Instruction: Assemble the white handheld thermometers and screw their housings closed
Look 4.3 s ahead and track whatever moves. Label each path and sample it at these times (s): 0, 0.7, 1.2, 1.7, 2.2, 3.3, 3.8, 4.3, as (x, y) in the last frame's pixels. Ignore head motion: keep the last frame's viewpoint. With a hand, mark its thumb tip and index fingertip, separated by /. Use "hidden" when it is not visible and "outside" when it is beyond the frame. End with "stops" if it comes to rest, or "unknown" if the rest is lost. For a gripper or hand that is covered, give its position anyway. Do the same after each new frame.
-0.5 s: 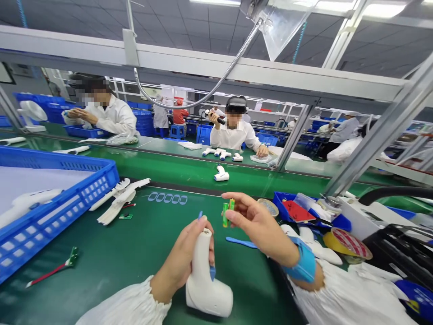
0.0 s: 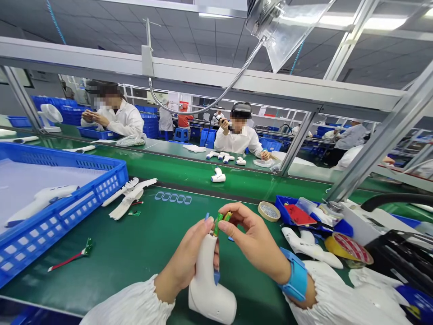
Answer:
white and blue handheld thermometer: (206, 280) (211, 288) (217, 293) (218, 286) (244, 306) (231, 282) (227, 275) (223, 269)
pair of green batteries: (221, 220) (221, 228) (225, 237) hidden hidden hidden hidden hidden
black electric screwdriver: (290, 269) (290, 269) (290, 269) (290, 269) (290, 269) (373, 270) (367, 285) (365, 275)
left hand: (212, 215)/(215, 234) (214, 218)/(220, 236) (220, 221)/(226, 245) (226, 225)/(233, 246) (248, 259)/(265, 289) (243, 273)/(240, 263) (251, 284)/(249, 288) (257, 298)/(255, 282)
right hand: (220, 222)/(219, 215) (229, 210)/(233, 206) (222, 228)/(226, 223) (241, 228)/(229, 232) (250, 279)/(221, 252) outside/(363, 237) outside/(354, 251) outside/(334, 242)

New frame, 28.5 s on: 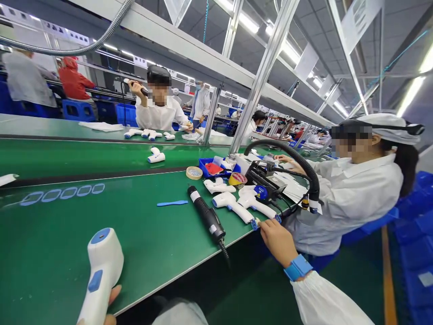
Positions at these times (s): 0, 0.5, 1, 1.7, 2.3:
white and blue handheld thermometer: hidden hidden outside (21, 291) (36, 283)
right hand: (263, 225)/(259, 227) (131, 216)/(117, 230) unknown

